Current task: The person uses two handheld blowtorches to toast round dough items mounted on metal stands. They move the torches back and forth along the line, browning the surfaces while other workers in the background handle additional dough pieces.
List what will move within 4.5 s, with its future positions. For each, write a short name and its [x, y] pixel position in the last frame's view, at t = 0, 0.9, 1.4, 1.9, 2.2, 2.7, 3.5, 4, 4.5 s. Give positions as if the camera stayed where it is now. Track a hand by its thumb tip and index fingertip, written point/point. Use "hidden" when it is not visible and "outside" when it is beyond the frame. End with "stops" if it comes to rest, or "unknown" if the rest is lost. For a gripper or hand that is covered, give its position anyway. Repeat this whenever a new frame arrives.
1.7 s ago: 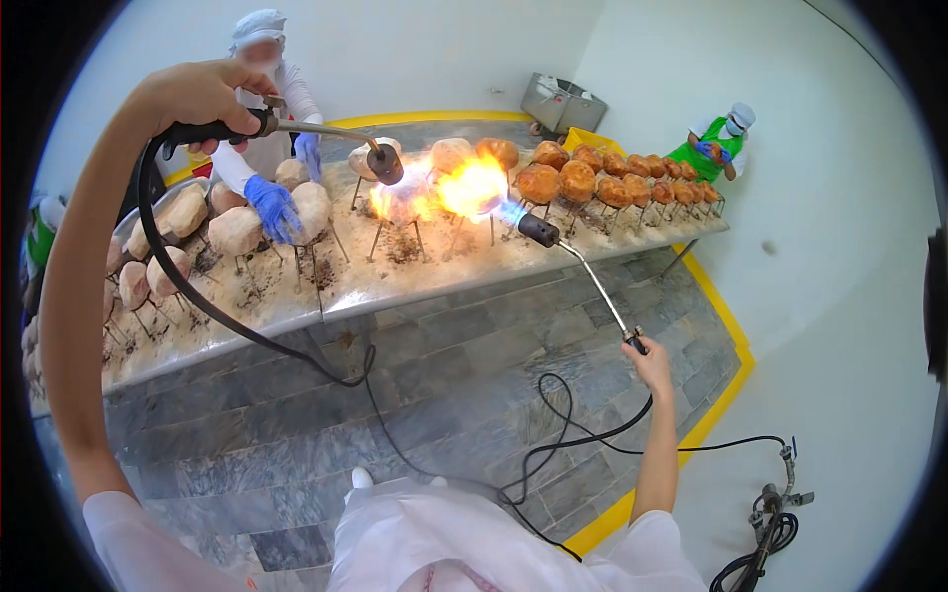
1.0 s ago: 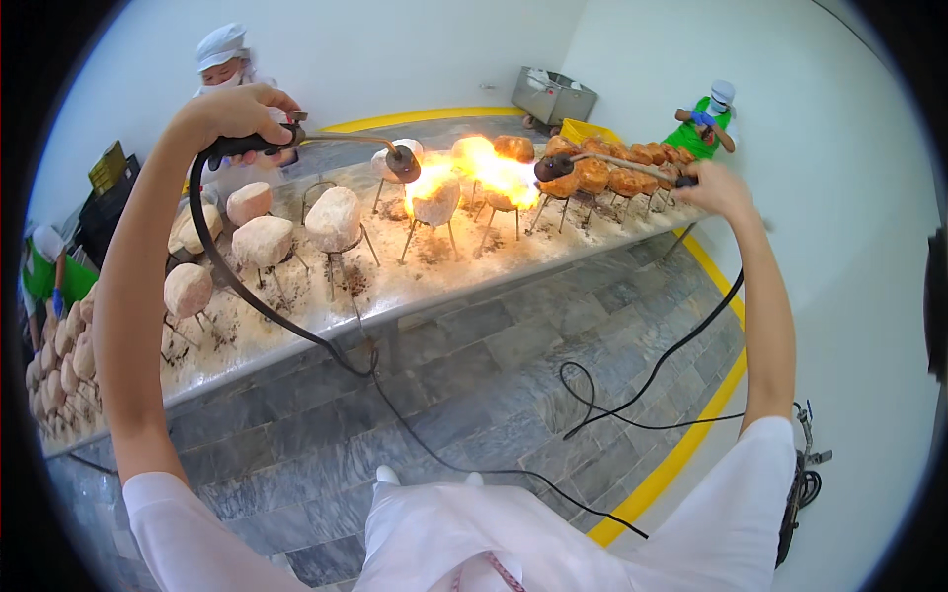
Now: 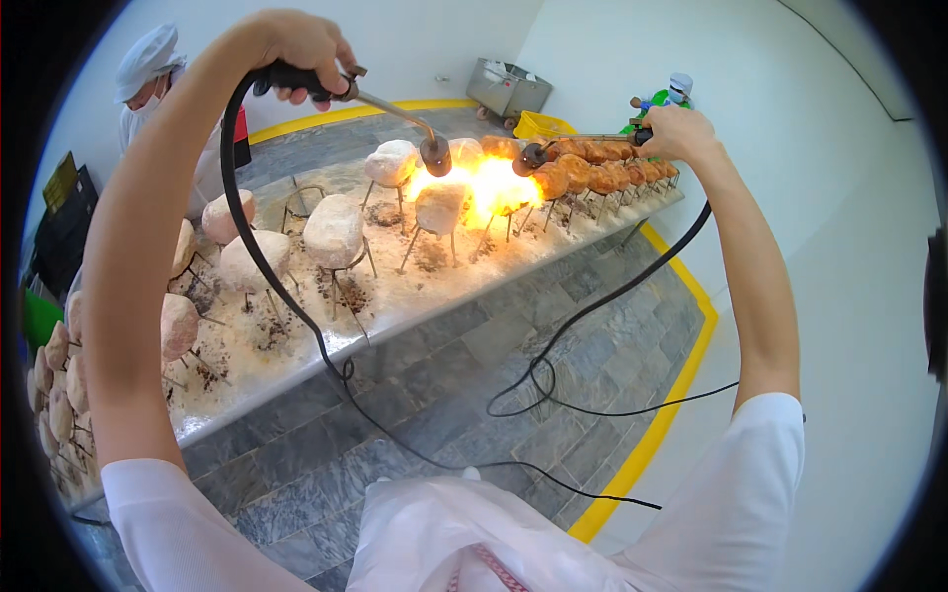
gas blowtorch with black handle and brass knob: [367, 99] [475, 182] [453, 315] [467, 337] [464, 330] [470, 343] [459, 351] [498, 329] [499, 332]
gas blowtorch with black handle and bent neck: [592, 136] [638, 225] [584, 305] [584, 273] [574, 295] [601, 261] [583, 283] [603, 259] [610, 258]
left hand: [333, 91]/[348, 73] [434, 204]/[431, 157] [461, 420]/[432, 387] [489, 442]/[464, 420] [487, 436]/[462, 416] [492, 444]/[467, 426] [486, 438]/[462, 421] [507, 427]/[490, 404] [502, 431]/[487, 409]
right hand: [653, 153]/[659, 136] [673, 272]/[678, 265] [578, 382]/[585, 379] [591, 349]/[598, 341] [589, 371]/[595, 363] [611, 317]/[613, 319] [590, 353]/[596, 351] [628, 321]/[629, 313] [627, 312]/[630, 312]

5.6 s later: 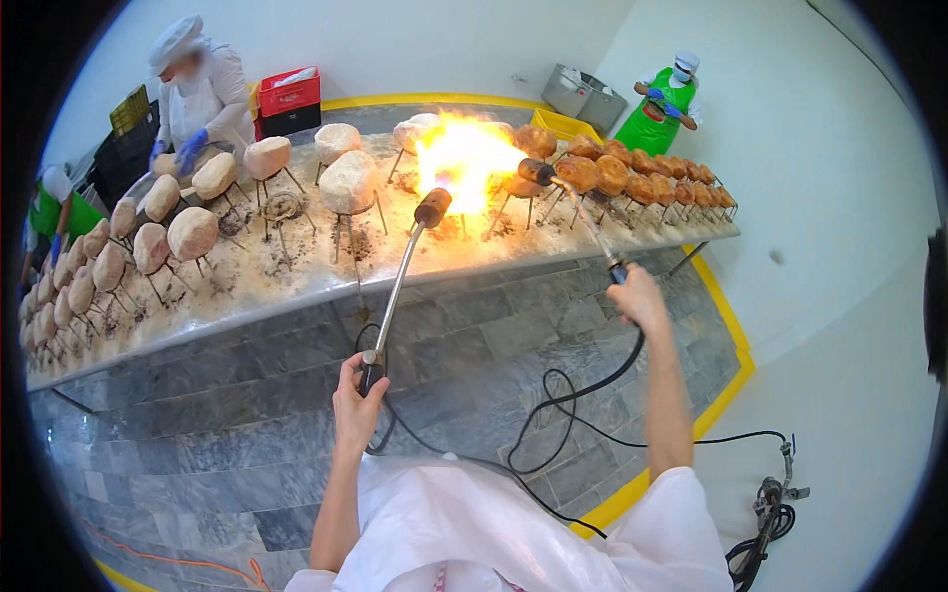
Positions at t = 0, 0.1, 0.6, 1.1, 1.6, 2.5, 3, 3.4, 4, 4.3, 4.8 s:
gas blowtorch with black handle and brass knob: [400, 280] [404, 276] [424, 281] [351, 226] [316, 225] [346, 194] [349, 160] [313, 149] [290, 144] [298, 139] [320, 121]
gas blowtorch with black handle and bent neck: [587, 219] [609, 210] [621, 217] [630, 170] [598, 162] [592, 287] [563, 245] [553, 221] [559, 170] [556, 139] [584, 133]
left hand: [385, 381]/[369, 358] [387, 380]/[371, 356] [400, 377]/[386, 349] [306, 305]/[297, 271] [267, 292]/[262, 266] [275, 261]/[273, 222] [307, 228]/[297, 196] [272, 209]/[268, 179] [248, 195]/[254, 170] [256, 186]/[261, 160] [279, 156]/[283, 130]
right hand: [618, 290]/[623, 285] [645, 279]/[649, 275] [668, 282]/[671, 278] [675, 223]/[684, 219] [659, 207]/[671, 198] [601, 352]/[606, 352] [587, 336]/[593, 332] [609, 301]/[618, 288] [628, 227]/[636, 221] [614, 201]/[627, 192] [632, 190]/[642, 185]

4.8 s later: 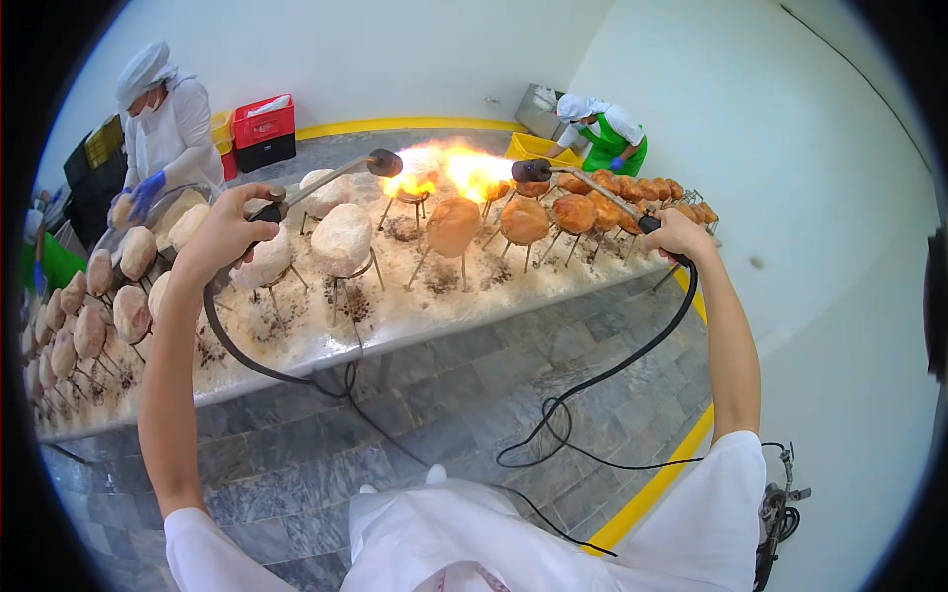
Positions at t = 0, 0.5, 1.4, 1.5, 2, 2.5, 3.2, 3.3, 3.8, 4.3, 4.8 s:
gas blowtorch with black handle and brass knob: [318, 185] [330, 182] [248, 168] [248, 167] [265, 158] [317, 121] [337, 106] [332, 107] [313, 118] [292, 137] [302, 165]
gas blowtorch with black handle and bent neck: [600, 188] [591, 201] [528, 144] [526, 142] [545, 143] [593, 194] [572, 167] [575, 163] [546, 148] [537, 139] [520, 139]
left hand: [274, 231]/[275, 195] [282, 230]/[277, 192] [226, 192]/[235, 164] [227, 190]/[234, 162] [233, 179]/[244, 150] [270, 129]/[281, 101] [282, 119]/[294, 87] [274, 123]/[288, 91] [263, 136]/[277, 105] [243, 165]/[256, 135] [258, 200]/[264, 171]
right hand: [649, 248]/[658, 241] [634, 250]/[642, 246] [593, 177]/[602, 168] [591, 174]/[599, 166] [605, 178]/[614, 170] [647, 249]/[655, 243] [610, 210]/[618, 207] [614, 205]/[622, 202] [594, 182]/[607, 180] [591, 164]/[605, 158] [589, 170]/[600, 163]

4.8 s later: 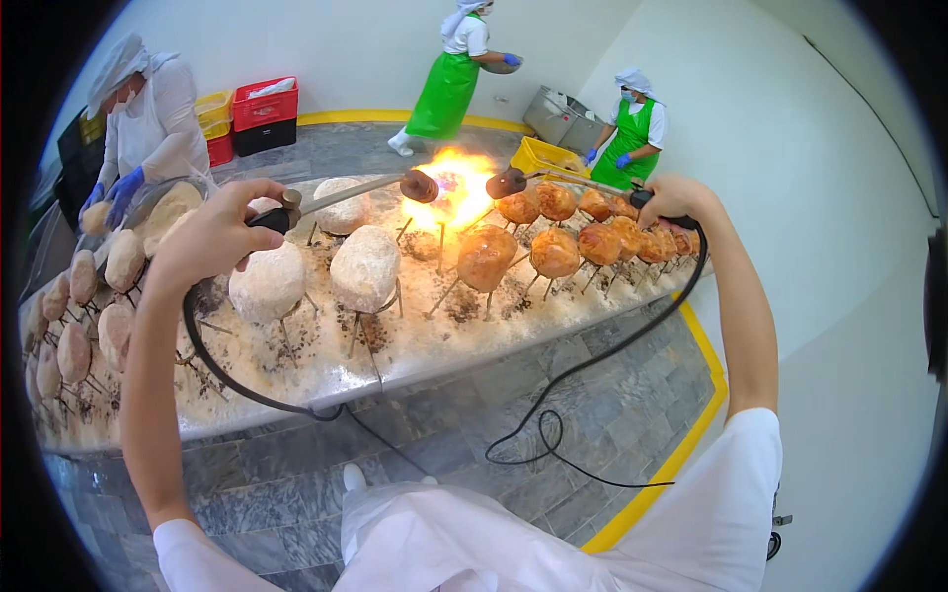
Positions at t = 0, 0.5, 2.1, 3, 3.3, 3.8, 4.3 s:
gas blowtorch with black handle and brass knob: [335, 197] [348, 205] [322, 237] [299, 232] [299, 232] [284, 253] [275, 440]
gas blowtorch with black handle and bent neck: [578, 179] [570, 217] [599, 180] [553, 212] [532, 218] [502, 236] [455, 431]
left hand: [277, 242]/[282, 199] [289, 261]/[291, 218] [266, 311]/[264, 262] [263, 293]/[260, 261] [264, 292]/[263, 259] [260, 322]/[252, 286] [312, 548]/[287, 514]
right hand: [648, 226]/[659, 220] [623, 280]/[629, 270] [645, 224]/[656, 220] [630, 284]/[640, 274] [606, 293]/[616, 277] [579, 317]/[588, 300] [478, 531]/[486, 513]

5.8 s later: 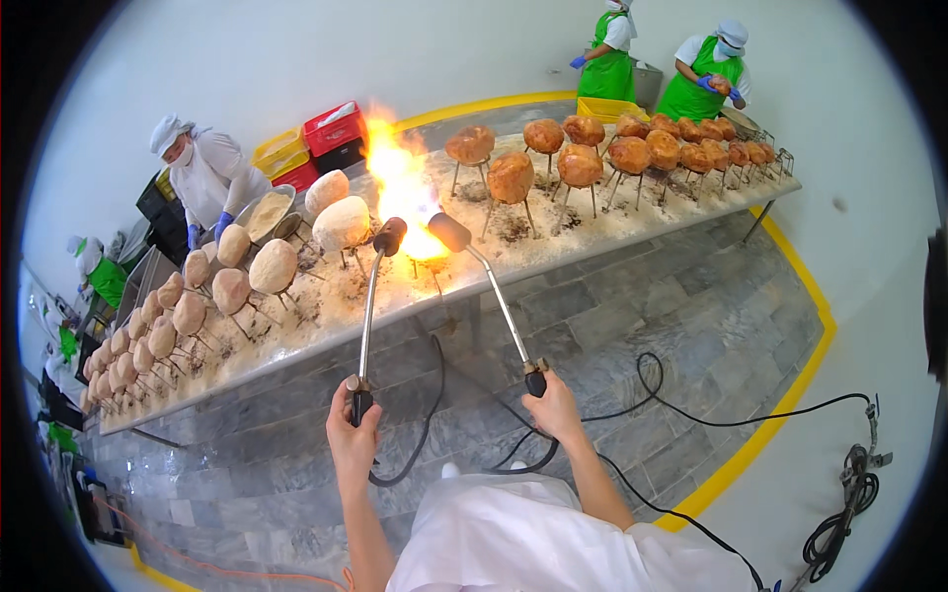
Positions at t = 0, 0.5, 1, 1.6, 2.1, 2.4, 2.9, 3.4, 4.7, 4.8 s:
gas blowtorch with black handle and brass knob: [369, 308] [363, 326] [350, 323] [262, 282] [243, 272] [244, 249] [255, 242] [264, 224] [270, 312] [273, 313]
gas blowtorch with black handle and bent neck: [502, 300] [502, 293] [506, 328] [463, 256] [421, 224] [437, 244] [469, 247] [448, 328] [343, 213] [351, 204]
left hand: [377, 410]/[355, 381] [377, 417]/[348, 385] [350, 414]/[327, 377] [248, 338]/[241, 303] [229, 318]/[230, 282] [225, 289]/[227, 252] [222, 287]/[228, 244] [241, 255]/[248, 220] [264, 383]/[257, 354] [268, 384]/[260, 355]
right hand: [529, 397]/[537, 378] [542, 380]/[549, 359] [525, 408]/[527, 402] [524, 348]/[544, 321] [471, 305]/[498, 265] [488, 327]/[518, 286] [488, 324]/[509, 310] [450, 410]/[464, 403] [354, 275]/[378, 247] [365, 257]/[386, 230]

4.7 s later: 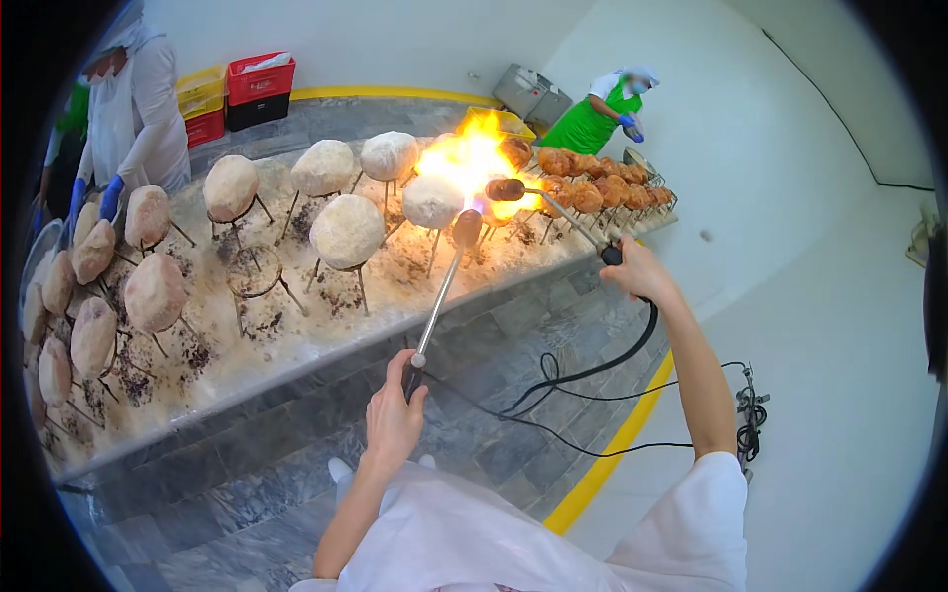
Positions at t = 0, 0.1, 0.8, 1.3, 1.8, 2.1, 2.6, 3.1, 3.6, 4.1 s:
gas blowtorch with black handle and brass knob: [441, 295] [444, 296] [469, 229] [452, 190] [426, 164] [406, 157] [387, 153] [396, 147] [407, 144] [417, 143]
gas blowtorch with black handle and bent neck: [563, 212] [565, 205] [604, 253] [595, 226] [550, 321] [554, 303] [580, 259] [583, 236] [570, 201] [564, 184]
left hand: [422, 391]/[408, 353] [427, 391]/[412, 354] [447, 306]/[436, 266] [424, 249]/[411, 206] [391, 208]/[386, 170] [373, 198]/[373, 161] [356, 195]/[353, 159] [364, 187]/[362, 151] [382, 179]/[373, 146] [390, 182]/[381, 150]
right hand: [606, 274]/[621, 257] [603, 260]/[619, 245] [634, 311]/[643, 298] [617, 276]/[626, 267] [559, 380]/[562, 381] [552, 369]/[560, 367] [601, 322]/[616, 314] [620, 298]/[635, 285] [609, 259]/[621, 249] [597, 235]/[609, 226]

